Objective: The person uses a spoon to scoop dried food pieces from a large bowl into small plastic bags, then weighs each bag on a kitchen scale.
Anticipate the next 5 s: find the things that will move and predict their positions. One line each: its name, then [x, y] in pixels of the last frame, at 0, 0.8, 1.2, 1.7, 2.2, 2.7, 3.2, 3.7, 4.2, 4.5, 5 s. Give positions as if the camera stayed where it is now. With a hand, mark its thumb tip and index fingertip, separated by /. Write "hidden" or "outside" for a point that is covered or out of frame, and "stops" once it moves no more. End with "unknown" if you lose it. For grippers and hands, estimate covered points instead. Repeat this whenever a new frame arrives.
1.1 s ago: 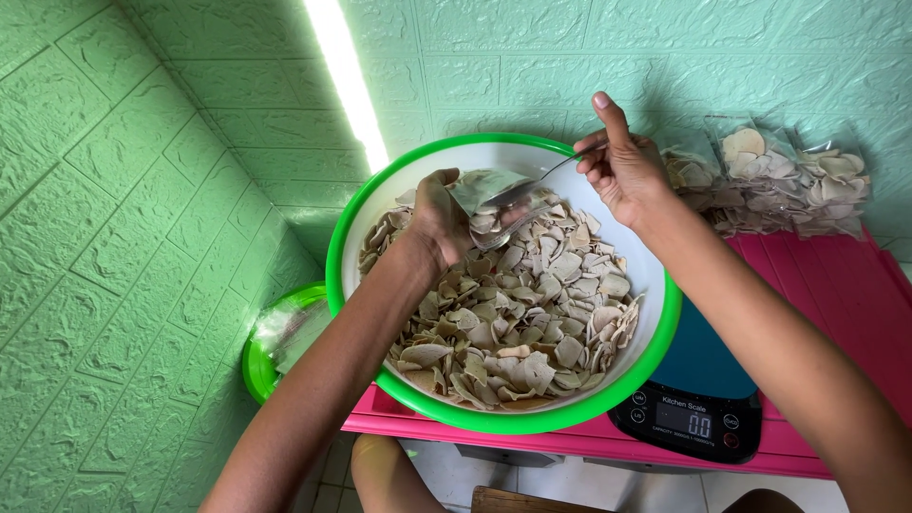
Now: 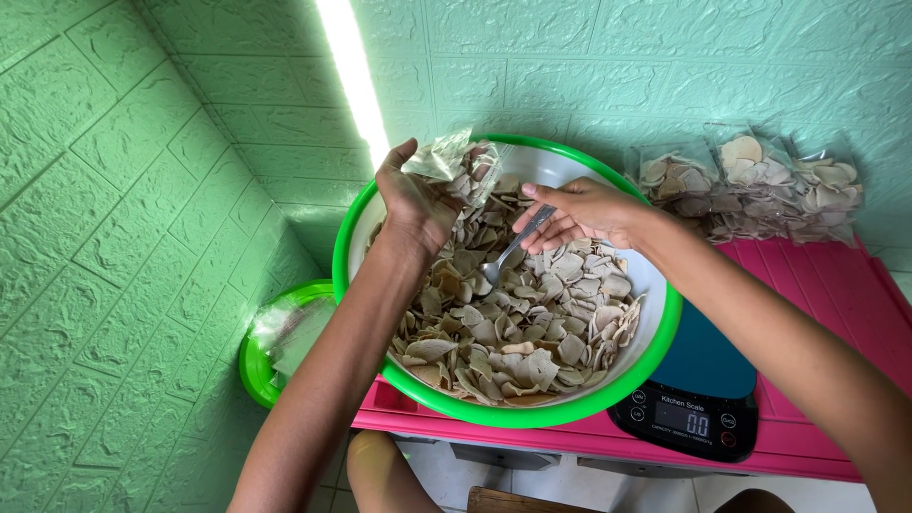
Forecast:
metal spoon: [513, 247] [521, 233] [554, 184] [558, 175] [549, 251] [528, 261] stops
small clear plastic bag of dried chips: [459, 168] [451, 174] [464, 195] [486, 200] [469, 182] [488, 194] [540, 190] [560, 204] [508, 141] [516, 132] [520, 152]
left hand: [416, 115]/[450, 157] [409, 149]/[434, 159] [431, 161]/[444, 172] [449, 171]/[487, 175] [429, 160]/[446, 169] [461, 146]/[485, 168] [525, 186]/[495, 177] [559, 214]/[548, 192] [507, 163]/[491, 174] [520, 160]/[502, 154] [518, 166]/[514, 149]
right hand: [518, 186]/[516, 228] [539, 159]/[530, 206] [604, 100]/[576, 155] [639, 85]/[607, 138] [530, 182]/[542, 189] [521, 187]/[513, 174] [573, 124]/[553, 107] [558, 139]/[529, 128] [520, 183]/[519, 179] [525, 181]/[524, 181] [529, 166]/[522, 166]

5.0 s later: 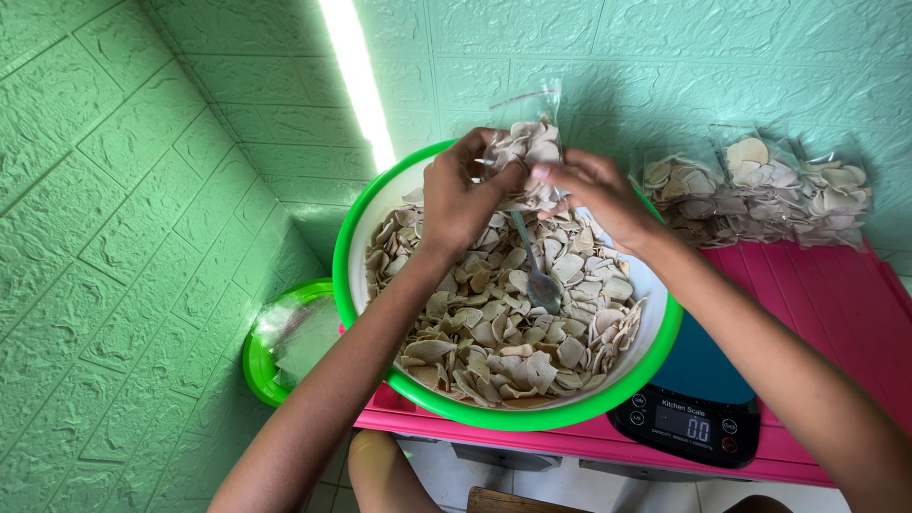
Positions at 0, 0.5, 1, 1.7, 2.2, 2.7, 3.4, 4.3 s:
small clear plastic bag of dried chips: [526, 152] [525, 161] [538, 186] [529, 175] [550, 171] [548, 164] [530, 147] [680, 156]
left hand: [523, 167]/[520, 150] [528, 152]/[515, 151] [549, 174]/[544, 150] [517, 137]/[524, 142] [543, 172]/[526, 127] [547, 211]/[532, 167] [512, 179]/[512, 136] [488, 131]/[506, 118]
right hand: [534, 167]/[527, 167] [539, 155]/[527, 154] [537, 174]/[559, 196] [546, 149]/[536, 142] [576, 122]/[583, 181] [577, 123]/[574, 165] [564, 143]/[560, 135] [715, 121]/[703, 120]

